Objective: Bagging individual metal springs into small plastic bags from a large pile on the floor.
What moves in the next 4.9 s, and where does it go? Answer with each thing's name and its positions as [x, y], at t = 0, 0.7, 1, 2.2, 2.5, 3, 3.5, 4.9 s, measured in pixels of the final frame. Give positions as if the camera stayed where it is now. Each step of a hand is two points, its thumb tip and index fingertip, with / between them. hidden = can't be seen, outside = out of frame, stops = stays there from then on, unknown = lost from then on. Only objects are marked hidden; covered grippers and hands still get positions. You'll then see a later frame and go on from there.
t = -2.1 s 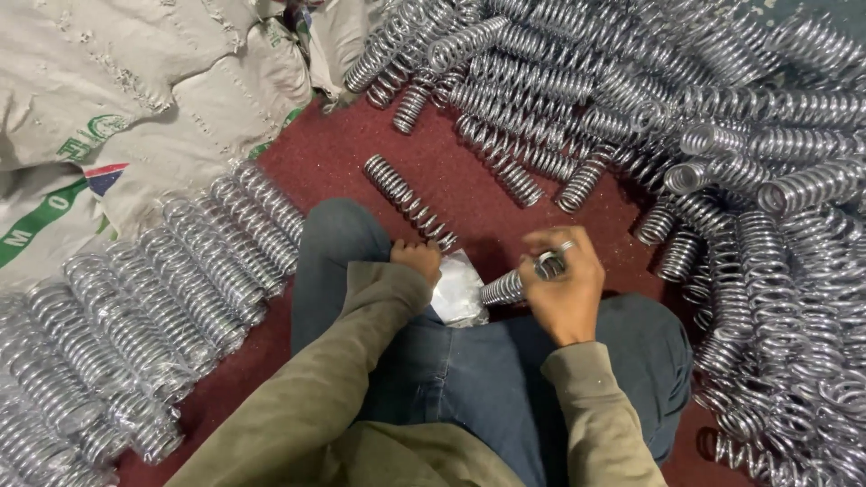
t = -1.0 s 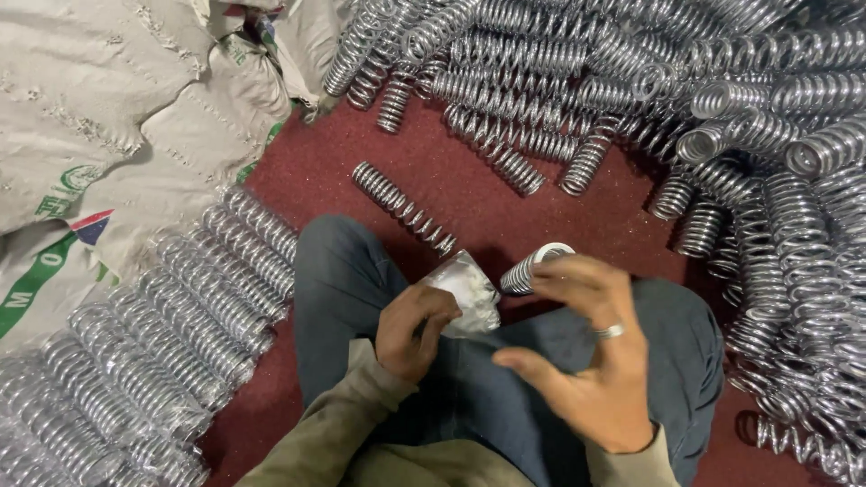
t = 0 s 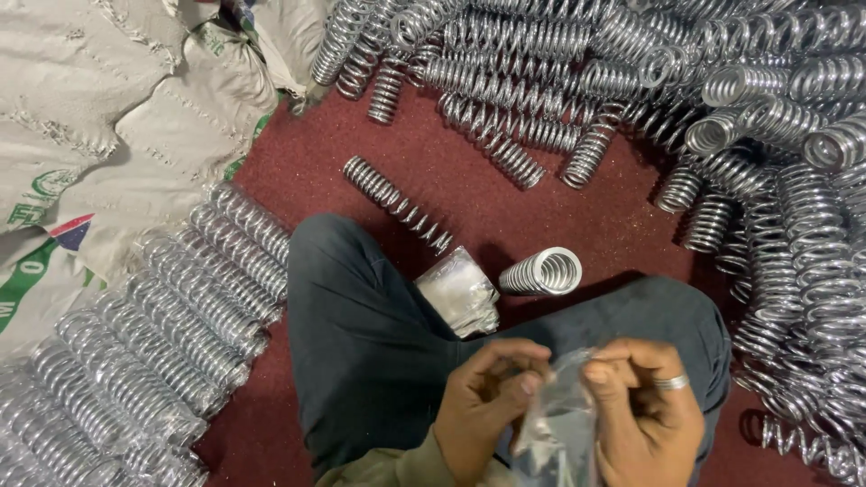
chrome coil spring: [541, 273] [541, 273] [541, 273] [543, 269] [539, 265] [516, 238] [481, 293] [169, 287]
clear plastic bag: [558, 422] [503, 379] [549, 344] [534, 248] [542, 252] [518, 226] [482, 295] [169, 287]
left hand: [534, 378]/[544, 355] [517, 289]/[522, 313] [528, 238]/[532, 252] [518, 303]/[513, 251] [528, 295]/[520, 263] [517, 298]/[504, 249] [469, 316]/[467, 275] [210, 305]/[128, 291]
right hand: [589, 360]/[600, 361] [569, 318]/[570, 328] [577, 247]/[572, 255] [552, 290]/[550, 266] [531, 308]/[534, 272] [495, 320]/[528, 260] [475, 292]/[476, 289] [408, 415]/[382, 364]

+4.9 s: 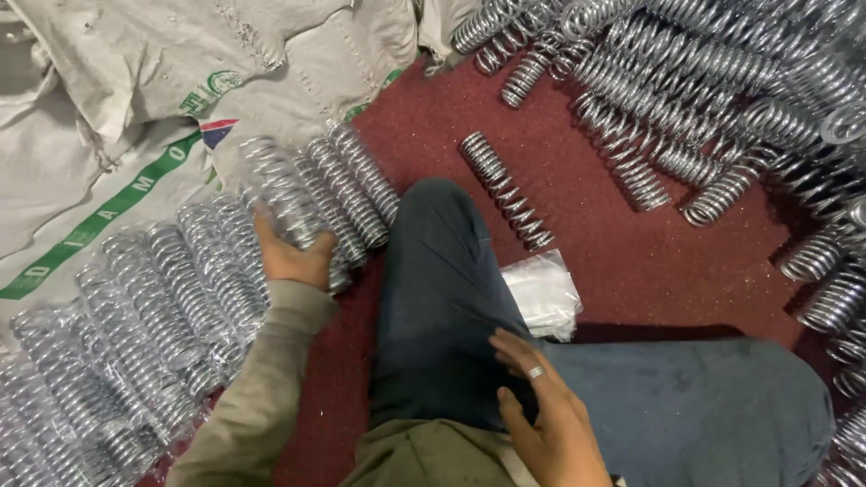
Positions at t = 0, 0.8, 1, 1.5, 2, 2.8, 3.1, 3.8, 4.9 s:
chrome coil spring: [287, 206] [304, 218] stops
chrome coil spring: [506, 191] [526, 191] [595, 223] [617, 277] [636, 285] [648, 284] [648, 284] [648, 284] [623, 285]
clear plastic bag: [287, 206] [304, 218] stops
clear plastic bag: hidden hidden hidden [546, 289] [546, 287] [608, 361] [601, 430] [633, 369] [622, 276]
left hand: [328, 233]/[261, 199] [511, 267]/[507, 253] [539, 284]/[530, 245] [527, 253]/[524, 241] [533, 264]/[524, 248] [597, 312]/[592, 308] [630, 370]/[632, 365] [639, 266]/[634, 273] [582, 279]/[593, 252]
right hand: [506, 392]/[491, 337] [559, 252]/[565, 230] [600, 251]/[615, 226] [618, 248]/[637, 251] [634, 257]/[657, 265] [666, 314]/[652, 316] [652, 368]/[660, 377] [691, 281]/[689, 285] [618, 286]/[642, 266]

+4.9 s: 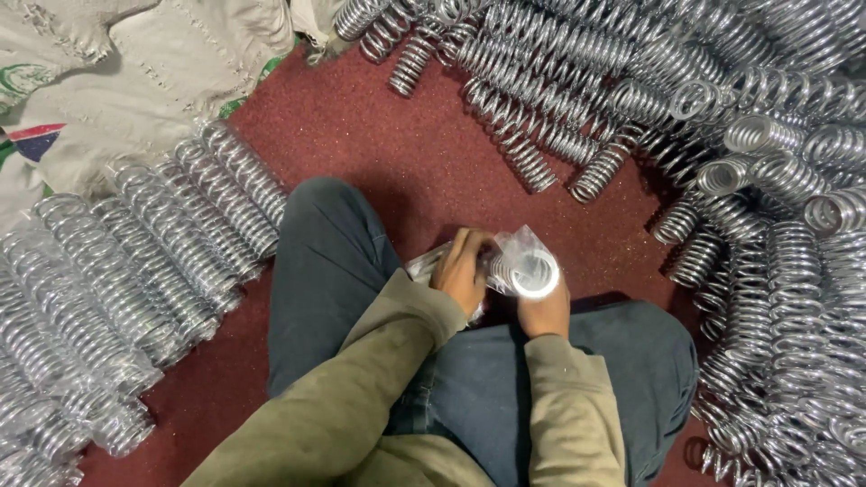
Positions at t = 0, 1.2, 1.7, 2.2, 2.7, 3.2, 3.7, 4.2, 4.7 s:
chrome coil spring: [522, 272] [516, 290] [526, 353] [530, 351] [530, 345] [297, 251] [205, 205] [204, 214] [204, 214]
clear plastic bag: [521, 262] [516, 290] [536, 352] [534, 355] [530, 344] [296, 251] [205, 205] [204, 214] [204, 214]
left hand: [484, 270]/[492, 243] [524, 315]/[514, 267] [545, 389]/[547, 314] [556, 354]/[559, 362] [497, 386]/[482, 332] [329, 255]/[297, 211] [214, 215]/[203, 162] [385, 232]/[384, 207] [435, 269]/[427, 228]
right hand: [518, 273]/[539, 251] [566, 295]/[583, 271] [582, 332]/[582, 338] [559, 368]/[582, 370] [560, 363]/[539, 326] [363, 423]/[352, 355] [456, 417]/[447, 376] [773, 393]/[816, 382] [729, 363]/[754, 357]

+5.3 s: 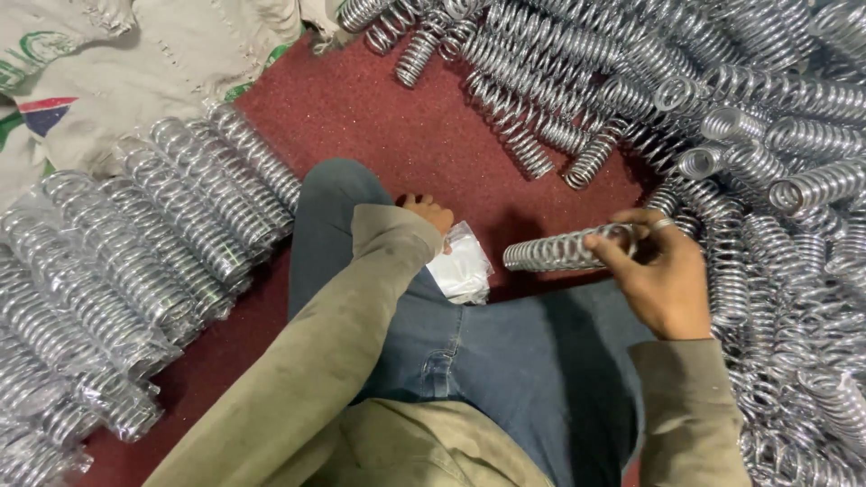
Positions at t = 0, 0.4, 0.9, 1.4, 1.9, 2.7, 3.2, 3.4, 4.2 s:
chrome coil spring: [571, 252] [537, 259] [543, 259] [543, 259] [543, 259] [543, 259] [543, 259] [540, 260] [549, 220]
clear plastic bag: [460, 262] [457, 260] [461, 214] [527, 351] [515, 352] [510, 280] [490, 269] [521, 261] [537, 218]
left hand: [449, 251]/[439, 229] [446, 241]/[441, 215] [450, 184]/[444, 188] [526, 293]/[540, 298] [530, 271]/[520, 306] [500, 246]/[507, 256] [467, 255]/[475, 264] [491, 253]/[492, 247] [534, 268]/[522, 237]
right hand: [590, 239]/[608, 224] [527, 253]/[553, 233] [556, 262]/[596, 241] [596, 302]/[590, 303] [550, 321]/[551, 332] [549, 249]/[535, 253] [515, 255]/[521, 259] [528, 269]/[533, 253] [501, 299]/[542, 237]

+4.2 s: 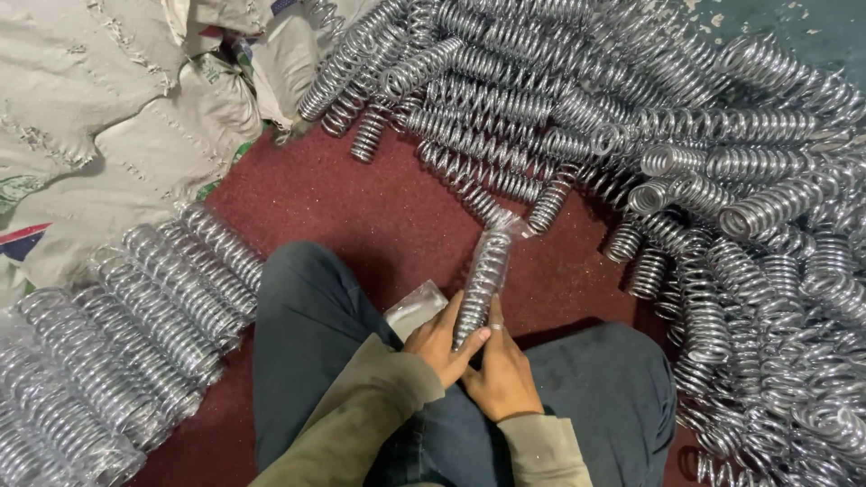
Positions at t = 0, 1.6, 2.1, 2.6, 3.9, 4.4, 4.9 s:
chrome coil spring: [482, 284] [289, 311] [100, 318] [105, 328] stops
clear plastic bag: [484, 277] [292, 310] [101, 318] [105, 328] stops
clear plastic bag: hidden hidden hidden [438, 322] [451, 446] [453, 426] [534, 387]
left hand: [485, 329]/[477, 295] [329, 330]/[293, 292] [201, 321]/[145, 287] [423, 317]/[410, 276] [468, 388]/[474, 376] [458, 328]/[462, 350] [476, 295]/[477, 302]
right hand: [461, 363]/[495, 294] [376, 438]/[386, 354] unknown

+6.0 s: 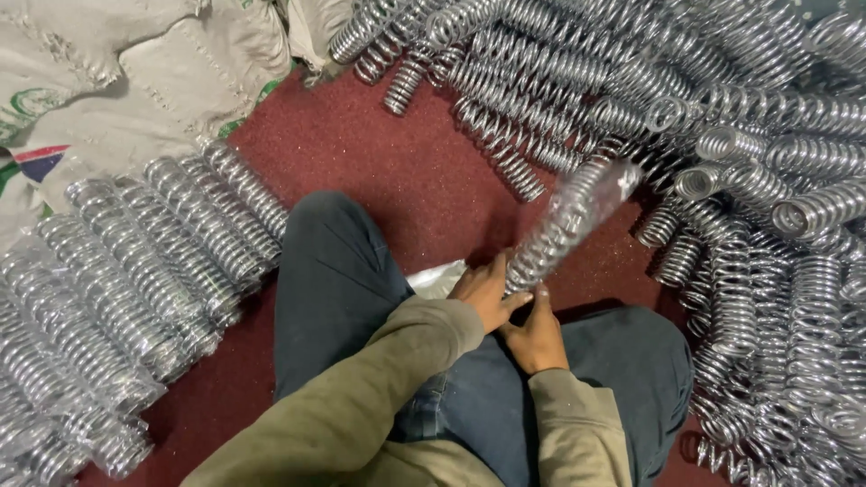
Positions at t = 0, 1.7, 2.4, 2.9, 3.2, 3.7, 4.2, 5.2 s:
chrome coil spring: [562, 227] [150, 263] [174, 245] stops
chrome coil spring: hidden hidden [734, 287] [679, 291] [619, 282] [534, 290] [542, 286] [542, 286]
clear plastic bag: [571, 219] [150, 262] [174, 245] stops
clear plastic bag: hidden hidden [454, 302] [448, 293] [449, 203] [492, 303] [511, 402] [557, 311]
left hand: [524, 298]/[507, 260] [224, 247]/[170, 205] [440, 298]/[433, 262] [418, 267]/[421, 270] [414, 178]/[427, 172] [483, 272]/[480, 264] [531, 372]/[528, 342] [531, 253]/[532, 269]

